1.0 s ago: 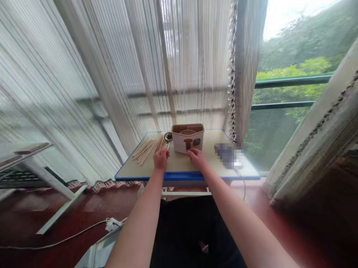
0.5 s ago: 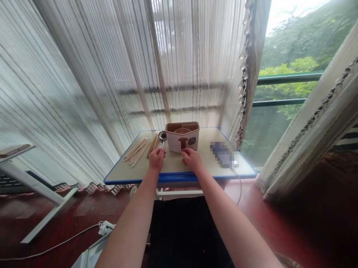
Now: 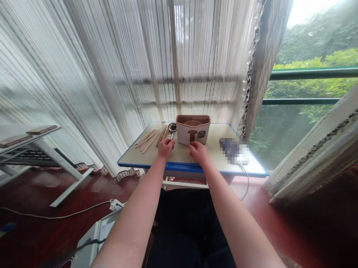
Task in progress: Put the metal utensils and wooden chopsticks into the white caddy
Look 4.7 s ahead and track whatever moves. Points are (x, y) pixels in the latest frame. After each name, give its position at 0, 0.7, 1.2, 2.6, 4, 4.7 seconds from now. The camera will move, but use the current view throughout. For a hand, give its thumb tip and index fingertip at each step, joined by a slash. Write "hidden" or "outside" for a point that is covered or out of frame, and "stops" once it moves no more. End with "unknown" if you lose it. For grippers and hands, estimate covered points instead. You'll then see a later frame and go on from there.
metal slotted ladle: (172, 132) (172, 132) (172, 132) (170, 134) (170, 135) (162, 130)
left hand: (173, 141)/(175, 144) (173, 141)/(173, 141) (168, 140)/(168, 138) (161, 129)/(161, 126) (160, 126)/(162, 126) (154, 124)/(157, 124)
right hand: (190, 145)/(189, 145) (191, 146)/(189, 146) (191, 147)/(189, 146) (169, 142)/(170, 138) (171, 139)/(170, 144) (167, 136)/(167, 138)

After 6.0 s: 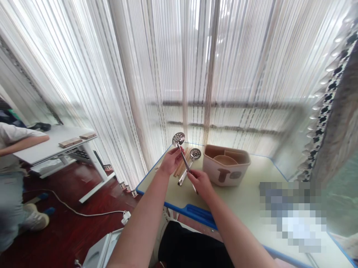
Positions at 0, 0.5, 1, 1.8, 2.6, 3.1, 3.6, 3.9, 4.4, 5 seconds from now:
metal slotted ladle: (182, 154) (226, 148) (225, 159) (237, 122) (252, 141) (258, 149) (265, 151) (265, 151) (270, 160) (267, 160)
left hand: (181, 150)/(182, 148) (233, 143)/(230, 140) (227, 149)/(222, 146) (246, 110)/(239, 112) (262, 135)/(257, 136) (260, 150)/(258, 150) (268, 154)/(265, 154) (266, 156)/(266, 155) (267, 162)/(270, 162) (267, 165)/(270, 160)
right hand: (189, 173)/(187, 177) (234, 180)/(228, 179) (237, 193)/(229, 192) (241, 155)/(238, 150) (250, 161)/(246, 156) (262, 166)/(258, 160) (261, 166)/(256, 163) (261, 166)/(256, 163) (260, 168)/(252, 161) (260, 164)/(252, 163)

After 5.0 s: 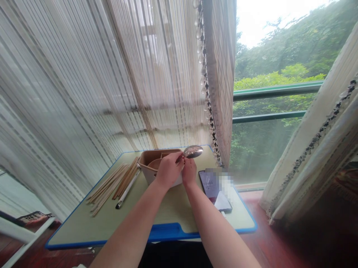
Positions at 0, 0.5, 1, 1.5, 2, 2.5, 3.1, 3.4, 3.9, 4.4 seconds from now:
metal slotted ladle: (131, 184) (131, 184) (132, 176) (132, 180) (129, 178) (116, 169) (125, 168) (124, 169) (126, 168) (128, 168)
left hand: (184, 159)/(187, 154) (135, 167)/(131, 160) (125, 188)/(125, 184) (128, 191)/(127, 189) (127, 190)/(127, 189) (116, 185)/(120, 183) (119, 187)/(122, 187) (120, 189)/(124, 186) (124, 187)/(133, 183) (126, 189)/(132, 183)
right hand: (187, 158)/(182, 158) (167, 176)/(167, 174) (143, 197)/(142, 194) (144, 196)/(144, 190) (143, 195)/(145, 189) (120, 186)/(121, 181) (123, 171)/(126, 166) (123, 174)/(126, 167) (125, 172)/(127, 168) (127, 170)/(125, 164)

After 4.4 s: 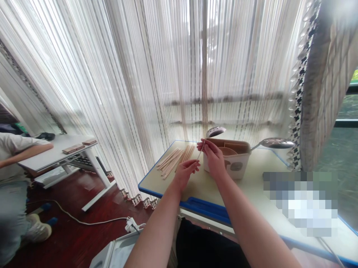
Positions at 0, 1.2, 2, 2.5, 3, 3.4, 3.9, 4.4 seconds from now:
metal slotted ladle: (202, 145) (241, 118) (262, 129) (270, 133) (275, 137) (272, 139) (268, 142) (266, 142)
left hand: (197, 163)/(199, 161) (228, 142)/(229, 137) (248, 144)/(245, 150) (252, 147)/(250, 151) (264, 151)/(266, 148) (265, 151)/(263, 153) (263, 150)/(262, 152) (260, 149)/(261, 151)
right hand: (206, 145)/(202, 141) (249, 112)/(239, 112) (280, 119)/(279, 127) (304, 124)/(298, 110) (302, 131)/(294, 121) (293, 137)/(289, 127) (291, 145)/(288, 133) (293, 145)/(290, 132)

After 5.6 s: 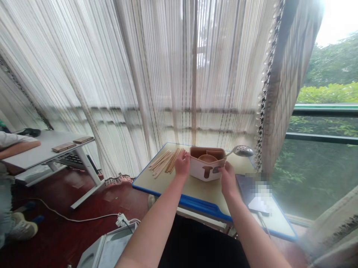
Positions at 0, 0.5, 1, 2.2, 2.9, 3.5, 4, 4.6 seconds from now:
wooden chopstick: hidden hidden (176, 164) (177, 166) (173, 156) (165, 147) (197, 124) (220, 120)
left hand: (188, 153)/(187, 150) (159, 168)/(161, 164) (161, 170)/(162, 166) (174, 178)/(169, 177) (168, 174)/(168, 175) (167, 168)/(168, 168) (192, 148)/(194, 147) (210, 142)/(212, 143)
right hand: (221, 168)/(226, 162) (176, 174)/(170, 168) (174, 173)/(172, 169) (179, 161)/(180, 160) (176, 152)/(176, 155) (166, 141)/(165, 142) (198, 128)/(198, 126) (220, 121)/(219, 121)

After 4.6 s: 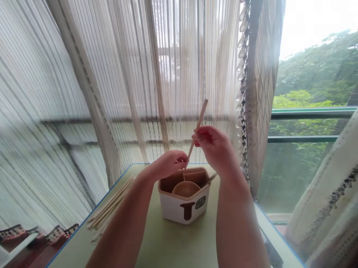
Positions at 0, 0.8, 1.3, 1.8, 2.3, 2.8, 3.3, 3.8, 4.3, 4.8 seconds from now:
wooden chopstick: (196, 132) (189, 151) (184, 157) (180, 159) (180, 164) (167, 186) stops
left hand: (186, 164)/(188, 164) (188, 169)/(188, 165) (186, 174)/(186, 172) (186, 172)/(187, 170) (186, 171)/(187, 168) (149, 173)/(152, 166) (136, 211)/(134, 211) (134, 213)/(131, 209) (124, 214)/(128, 210) (124, 213)/(127, 210)
right hand: (197, 133)/(194, 132) (190, 145)/(190, 147) (187, 141)/(188, 130) (183, 147)/(180, 131) (186, 147)/(182, 144) (177, 144)/(172, 121) (128, 191)/(114, 182) (146, 187)/(134, 182) (154, 184)/(138, 180) (138, 183)/(143, 177)

